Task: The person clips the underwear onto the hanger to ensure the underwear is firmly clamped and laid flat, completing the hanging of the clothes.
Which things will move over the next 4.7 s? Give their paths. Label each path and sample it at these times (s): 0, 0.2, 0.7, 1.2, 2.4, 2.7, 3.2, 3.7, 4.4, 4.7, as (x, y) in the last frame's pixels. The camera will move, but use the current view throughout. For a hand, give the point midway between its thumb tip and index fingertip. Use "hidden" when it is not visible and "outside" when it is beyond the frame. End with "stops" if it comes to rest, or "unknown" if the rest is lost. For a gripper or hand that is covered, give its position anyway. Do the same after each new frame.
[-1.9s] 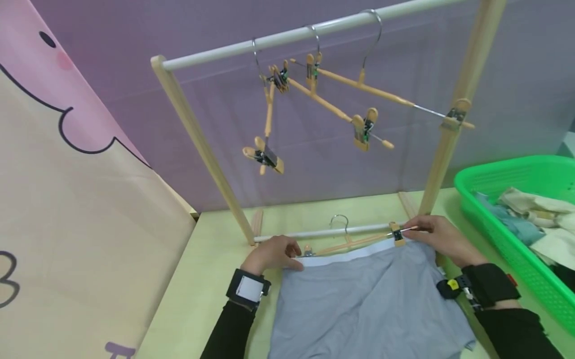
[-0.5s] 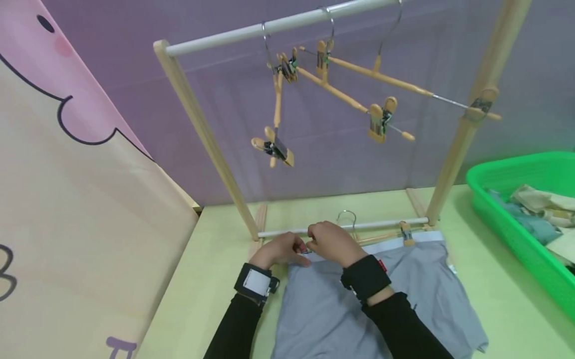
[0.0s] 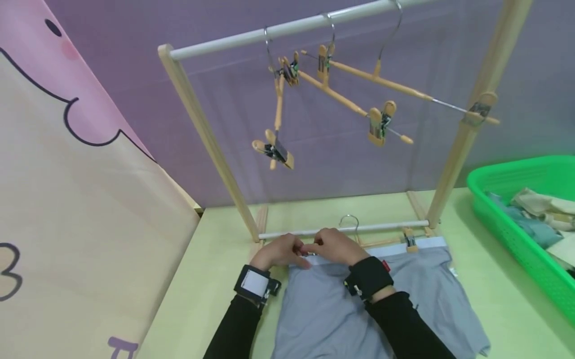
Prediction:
left hand: (310, 263) (309, 263) (318, 251) (312, 259) (302, 249) (307, 251) stops
right hand: (312, 252) (311, 250) (310, 238) (312, 228) (310, 236) (317, 228) (379, 219) (412, 226) (410, 246) (408, 251)

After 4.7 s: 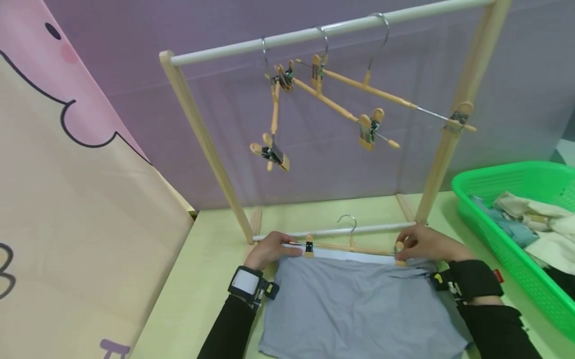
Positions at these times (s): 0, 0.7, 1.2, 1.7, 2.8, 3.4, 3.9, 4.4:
gray boxer briefs: (362, 307) (361, 303) (362, 301) (361, 302) (361, 303) (360, 300) (362, 286) (384, 251)
wooden clip hanger: (351, 248) (348, 243) (350, 242) (350, 242) (352, 241) (350, 238) (351, 222) (379, 192)
left hand: (302, 249) (303, 248) (291, 237) (262, 214) (244, 201) (246, 205) stops
right hand: (397, 251) (395, 242) (394, 240) (393, 239) (400, 241) (393, 235) (397, 222) (424, 205)

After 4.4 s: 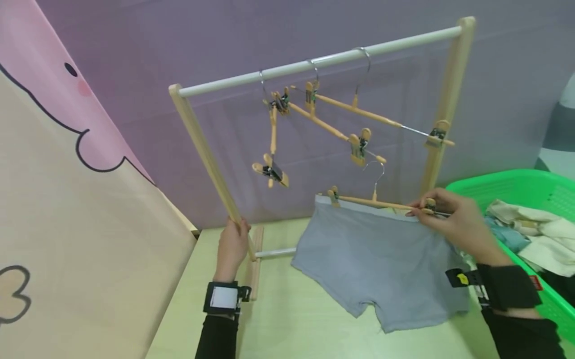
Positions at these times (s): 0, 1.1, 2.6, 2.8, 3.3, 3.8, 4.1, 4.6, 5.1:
gray boxer briefs: (382, 259) (428, 199) (419, 163) (421, 165) (429, 175) (435, 171) (437, 171) stops
wooden clip hanger: (375, 202) (440, 156) (412, 100) (415, 101) (419, 100) stops
left hand: (247, 221) (246, 223) (247, 223) (247, 223) (247, 222) (247, 222) (246, 223) (248, 241) (313, 267)
right hand: (417, 213) (484, 175) (459, 118) (463, 117) (470, 117) (493, 157) (476, 205) (490, 221) (482, 233)

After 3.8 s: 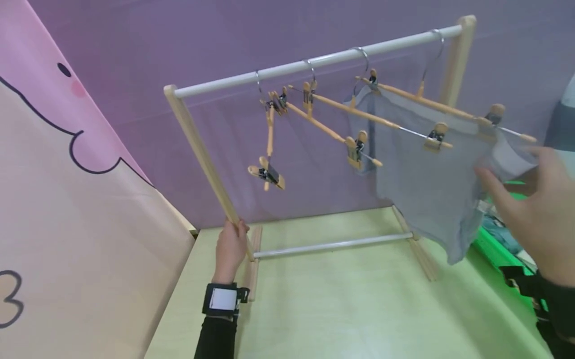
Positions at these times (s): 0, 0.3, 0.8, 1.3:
left hand: (245, 222) (244, 223) (246, 241) (311, 267)
right hand: (492, 159) (475, 207) (488, 223) (480, 234)

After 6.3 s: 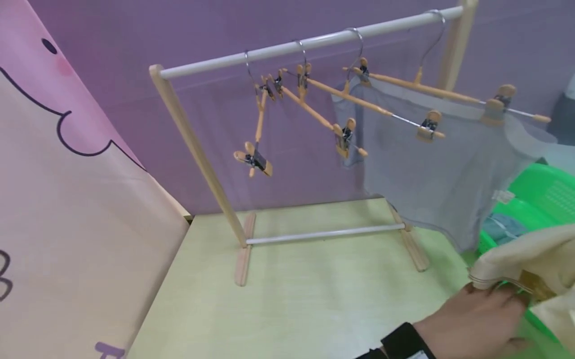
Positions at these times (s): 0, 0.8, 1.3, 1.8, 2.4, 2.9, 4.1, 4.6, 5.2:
cream boxer briefs: hidden (471, 294) (462, 292) (440, 273) (394, 294) (386, 299) (402, 292) (357, 273) (363, 318)
left hand: (526, 328) (418, 301) (416, 286) (388, 250) (375, 232) (379, 236) (375, 283) (307, 257) (278, 284)

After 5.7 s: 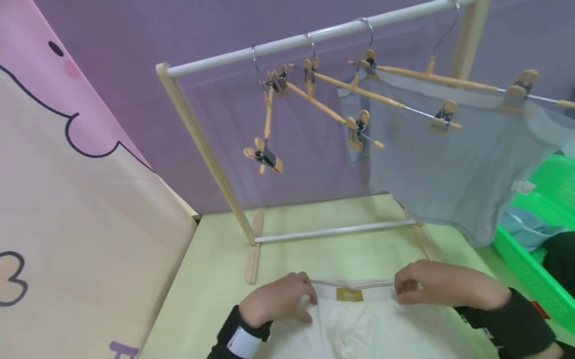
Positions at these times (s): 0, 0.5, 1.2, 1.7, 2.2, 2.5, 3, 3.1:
cream boxer briefs: (359, 327) (358, 319) (358, 313) stops
left hand: (315, 311) (315, 301) (240, 192) (234, 184) stops
right hand: (401, 299) (395, 299) (394, 297) (393, 295) (389, 271) (403, 222) (435, 130) (431, 123)

